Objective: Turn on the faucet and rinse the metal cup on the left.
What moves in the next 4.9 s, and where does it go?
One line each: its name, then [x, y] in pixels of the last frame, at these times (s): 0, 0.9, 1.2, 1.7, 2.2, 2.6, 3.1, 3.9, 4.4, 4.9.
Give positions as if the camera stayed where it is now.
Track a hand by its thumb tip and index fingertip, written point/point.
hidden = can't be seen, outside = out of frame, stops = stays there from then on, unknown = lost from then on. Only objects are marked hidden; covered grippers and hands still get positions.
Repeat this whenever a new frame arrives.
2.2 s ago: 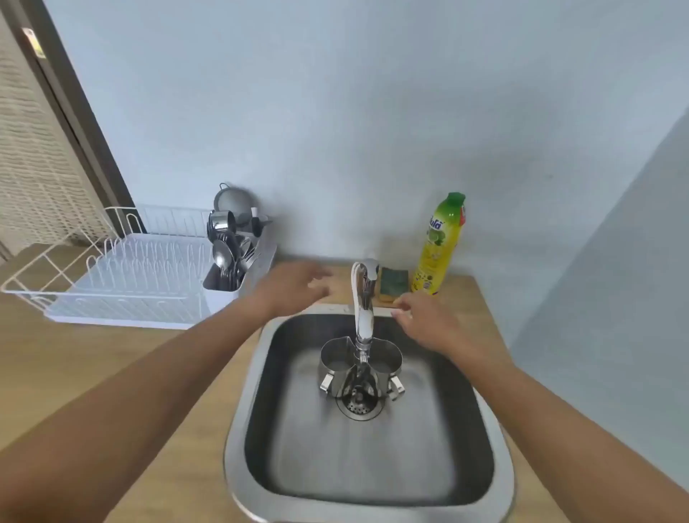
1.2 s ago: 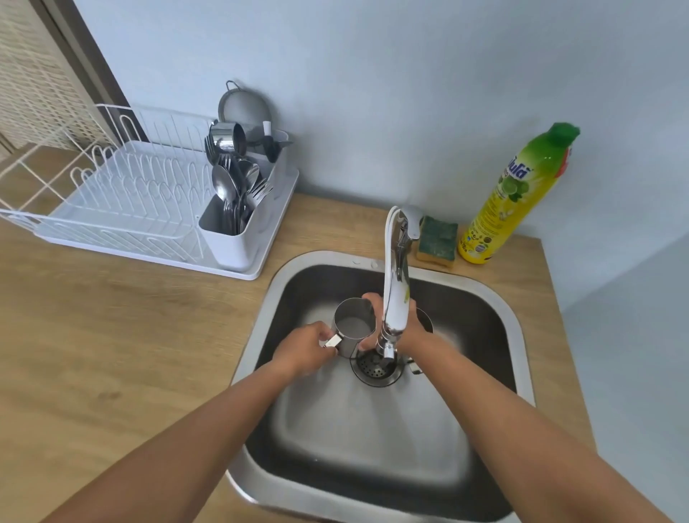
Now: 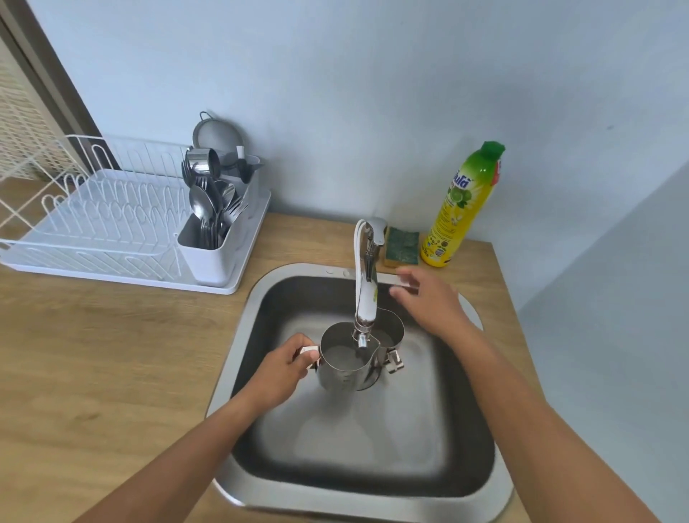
stainless steel pitcher cup: [348, 356] [350, 352] [349, 355] [349, 356] [347, 361] [352, 355] [315, 382] [379, 361] [361, 343] [325, 368]
left hand: [315, 352]/[314, 360] [318, 346]/[316, 354] [317, 349]/[318, 356] [315, 352]/[317, 360] [314, 360]/[316, 368] [320, 356]/[327, 356] [294, 352]/[293, 362] [349, 367]/[351, 366] [329, 352]/[328, 352] [303, 343]/[301, 352]
right hand: [390, 287]/[394, 269] [373, 242]/[372, 218] [374, 238]/[372, 217] [375, 239]/[371, 213] [381, 391]/[381, 342] [345, 391]/[359, 339] [324, 391]/[328, 372] [378, 383]/[393, 320] [368, 368]/[371, 313] [329, 387]/[339, 347]

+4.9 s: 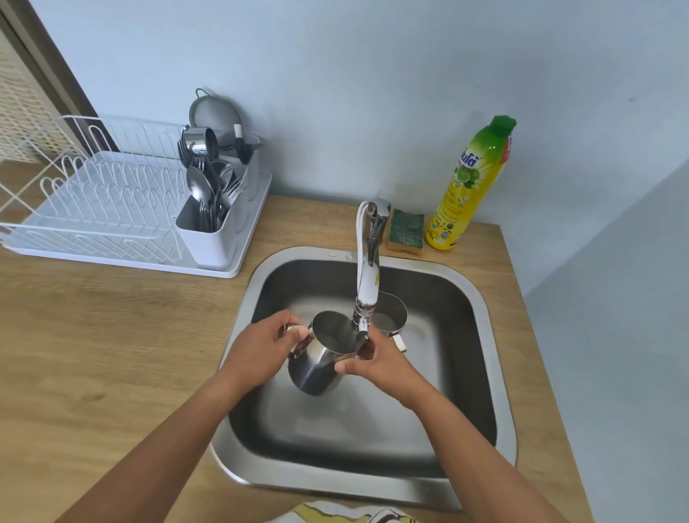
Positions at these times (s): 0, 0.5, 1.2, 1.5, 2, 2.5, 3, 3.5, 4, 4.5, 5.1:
stainless steel pitcher cup: [325, 352] [341, 355] [348, 358] [343, 374] [341, 371] [346, 371] [364, 364] [366, 331] [324, 330] [346, 376] [376, 339]
left hand: [304, 327]/[302, 335] [313, 345]/[311, 351] [318, 343]/[316, 352] [314, 346]/[315, 355] [310, 342]/[313, 360] [314, 345]/[317, 361] [333, 353]/[333, 360] [335, 337]/[333, 336] [305, 316]/[304, 318] [309, 342]/[312, 358] [342, 339]/[343, 341]
right hand: [329, 371]/[340, 331] [344, 376]/[353, 325] [354, 371]/[358, 329] [349, 367]/[353, 346] [342, 333]/[348, 352] [343, 333]/[349, 351] [348, 366]/[371, 317] [360, 365]/[375, 303] [326, 362]/[343, 310] [344, 375]/[361, 340] [373, 371]/[385, 313]

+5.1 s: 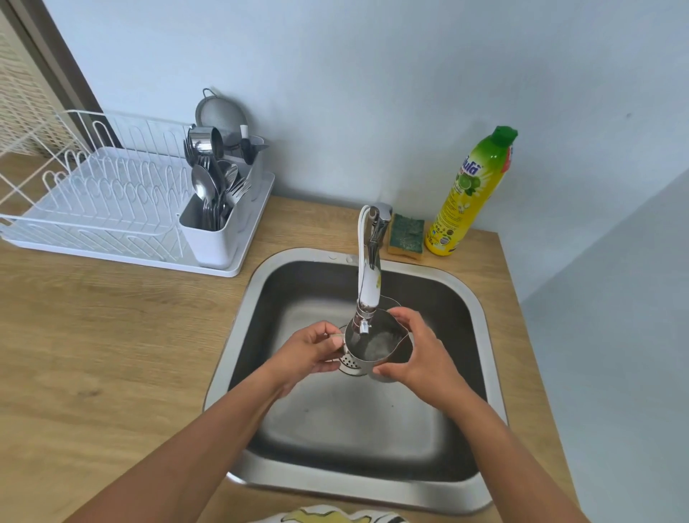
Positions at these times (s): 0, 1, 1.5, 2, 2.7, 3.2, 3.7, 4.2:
stainless steel pitcher cup: [376, 342] [324, 361] [364, 349] [351, 343] [341, 350] [337, 366] [344, 361] [348, 366]
left hand: [342, 341]/[343, 343] [298, 326]/[299, 337] [329, 340]/[327, 344] [322, 328]/[318, 333] [313, 329]/[310, 335] [305, 328]/[306, 344] [311, 332]/[310, 348] [315, 340]/[316, 355]
right hand: [372, 373]/[386, 316] [330, 377]/[344, 335] [364, 375]/[374, 320] [355, 370]/[365, 317] [350, 368]/[358, 322] [339, 350]/[346, 336] [349, 333]/[350, 349] [357, 322]/[350, 348]

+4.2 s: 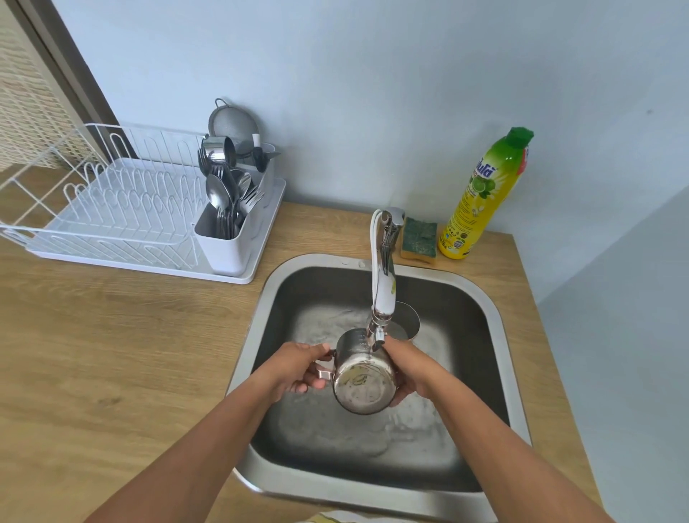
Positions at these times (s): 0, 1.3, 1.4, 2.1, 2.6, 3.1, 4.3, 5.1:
stainless steel pitcher cup: [363, 373] [390, 355] [388, 346] [341, 343] [385, 366] [363, 335] [363, 363] [354, 373]
left hand: [329, 347]/[330, 361] [355, 356]/[358, 351] [352, 353]/[355, 347] [321, 319]/[320, 317] [343, 347]/[345, 352] [331, 328]/[331, 326] [329, 349]/[327, 348] [322, 354]/[320, 355]
right hand: [371, 328]/[364, 355] [382, 377]/[399, 312] [383, 377]/[397, 311] [345, 371]/[363, 322] [381, 375]/[392, 327] [370, 368]/[379, 309] [370, 381]/[374, 332] [362, 386]/[366, 340]

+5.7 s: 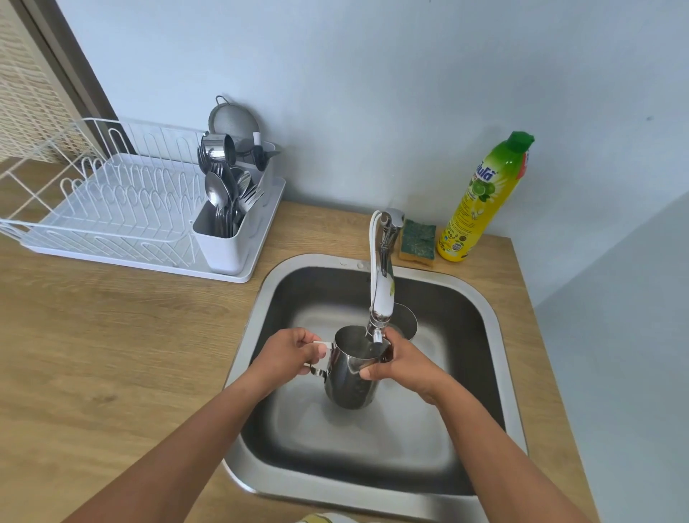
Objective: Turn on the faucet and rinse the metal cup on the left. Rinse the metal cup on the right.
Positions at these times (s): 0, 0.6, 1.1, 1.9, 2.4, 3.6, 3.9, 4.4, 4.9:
stainless steel pitcher cup: [353, 367] [353, 362] [353, 369] [348, 377] [328, 324] [320, 322] stops
stainless steel pitcher cup: [402, 320] [402, 320] [402, 320] [402, 320] [397, 328] [382, 363] [385, 371] [383, 350] [345, 392]
left hand: [321, 348]/[320, 349] [321, 339]/[321, 341] [320, 334]/[320, 342] [317, 357]/[318, 374] [305, 326]/[305, 334] [348, 375]/[338, 327] [371, 397]/[372, 344] [370, 373]/[365, 313] [357, 384]/[344, 350]
right hand: [365, 380]/[368, 336] [359, 372]/[365, 331] [359, 360]/[364, 336] [372, 347]/[374, 370] [402, 348]/[411, 358] [404, 369]/[398, 384] [408, 377]/[402, 387] [406, 354]/[399, 363] [380, 364]/[371, 375]

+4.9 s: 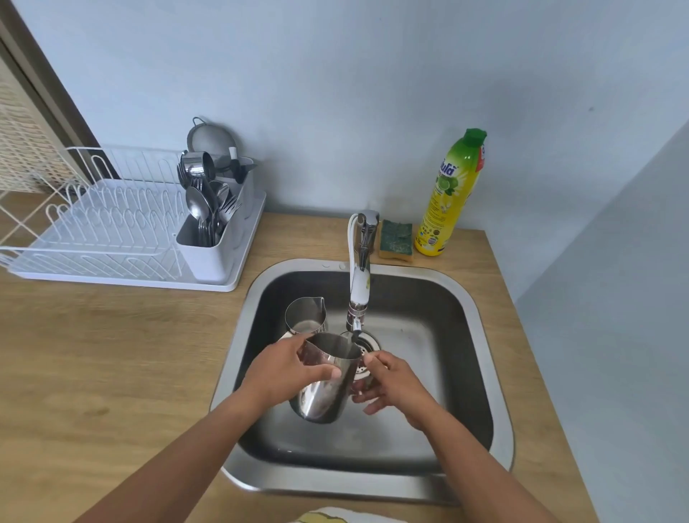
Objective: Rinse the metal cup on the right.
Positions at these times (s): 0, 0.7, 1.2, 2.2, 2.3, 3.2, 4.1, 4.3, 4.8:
stainless steel pitcher cup: [326, 376] [354, 363] [348, 367] [336, 388] [337, 386] [369, 355] [321, 340] [315, 369] [374, 373]
left hand: [341, 374]/[329, 344] [353, 382]/[349, 337] [346, 386]/[344, 343] [328, 343]/[325, 372] [327, 343]/[325, 377] [359, 380]/[353, 335] [337, 354]/[320, 301] [340, 355]/[321, 324] [356, 389]/[355, 354]
right hand: [364, 356]/[357, 368] [392, 348]/[389, 358] [386, 356]/[382, 364] [370, 364]/[370, 387] [371, 366]/[372, 387] [392, 343]/[391, 352] [359, 344]/[351, 348] [361, 354]/[353, 363] [398, 352]/[398, 364]

